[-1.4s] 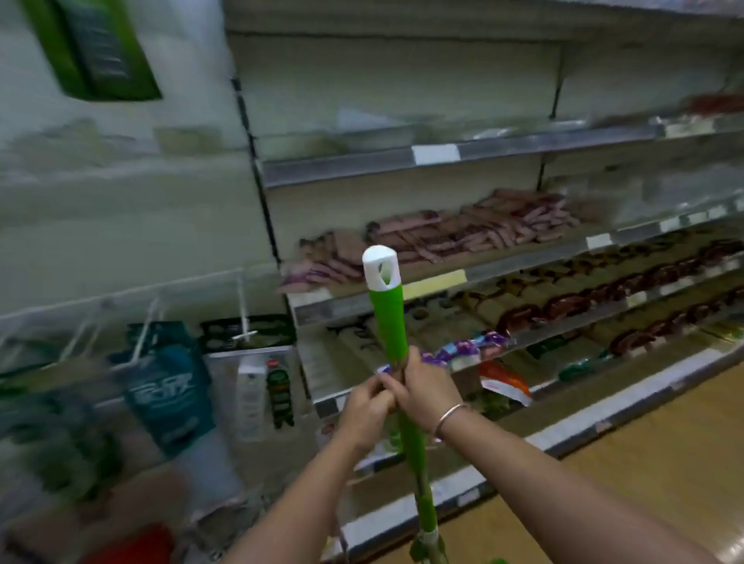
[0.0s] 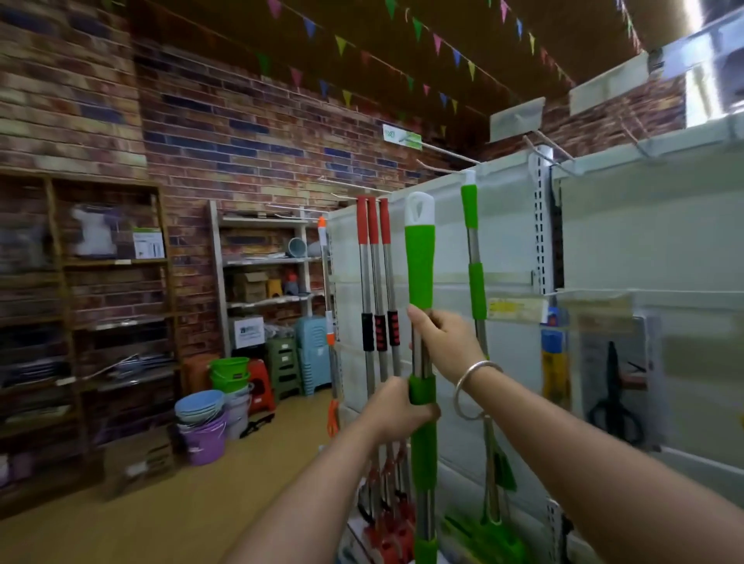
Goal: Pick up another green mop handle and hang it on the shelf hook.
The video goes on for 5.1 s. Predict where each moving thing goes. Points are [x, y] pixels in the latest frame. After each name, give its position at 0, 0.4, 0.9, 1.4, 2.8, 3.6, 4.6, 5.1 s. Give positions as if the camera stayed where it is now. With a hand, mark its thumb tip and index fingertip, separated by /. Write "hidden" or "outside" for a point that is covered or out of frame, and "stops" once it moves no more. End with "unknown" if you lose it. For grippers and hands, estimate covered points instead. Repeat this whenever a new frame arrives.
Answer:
green sponge mop with steel handle: [424, 465] [407, 377] [402, 317] [417, 316] [450, 314] [441, 319] stops
left hand: [437, 409]/[432, 408] [426, 344]/[423, 345] [421, 284]/[421, 285] [436, 283]/[431, 285] [469, 286]/[466, 293] [416, 358]/[405, 368] [359, 394]/[348, 403] [419, 350]/[415, 354]
right hand: [405, 302]/[410, 336] [400, 267]/[417, 290] [403, 218]/[412, 240] [415, 219]/[425, 238] [447, 230]/[454, 249] [438, 345]/[448, 341] [427, 395]/[433, 404] [447, 384]/[464, 379]

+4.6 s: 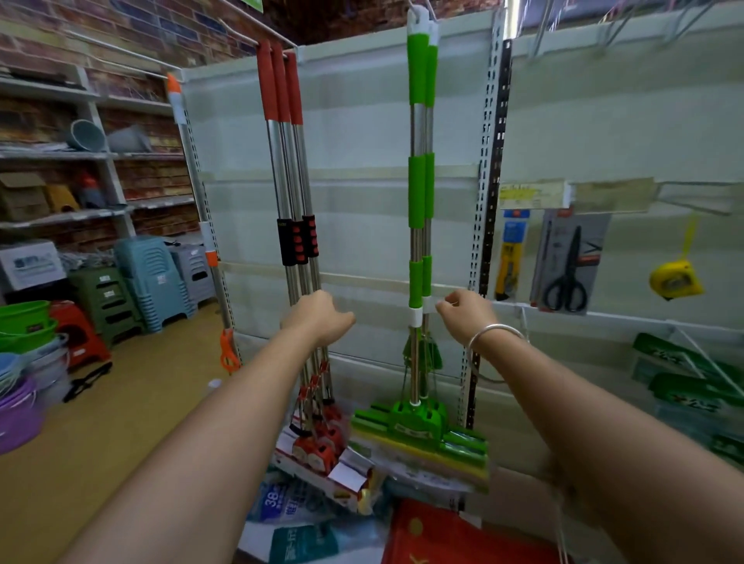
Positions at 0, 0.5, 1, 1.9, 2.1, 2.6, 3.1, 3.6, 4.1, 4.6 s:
red-topped steel mop with black grip: [286, 230] [286, 230] [286, 230] [286, 230] [286, 230] [287, 232] [289, 237] [280, 239] [269, 243] [275, 242]
left hand: [354, 314]/[334, 328] [413, 253]/[396, 259] [425, 190]/[400, 150] [426, 182]/[402, 135] [396, 183]/[379, 167] [278, 182]/[264, 173] [289, 177]/[278, 175] [280, 180]/[275, 179] [271, 181]/[264, 178] [279, 185]/[265, 178]
right hand: [441, 300]/[440, 309] [443, 287]/[450, 279] [410, 240]/[423, 231] [398, 234]/[406, 238] [376, 253]/[388, 253] [285, 220]/[291, 225] [276, 209]/[284, 207] [268, 213]/[273, 209] [255, 215]/[261, 211] [288, 210]/[296, 202]

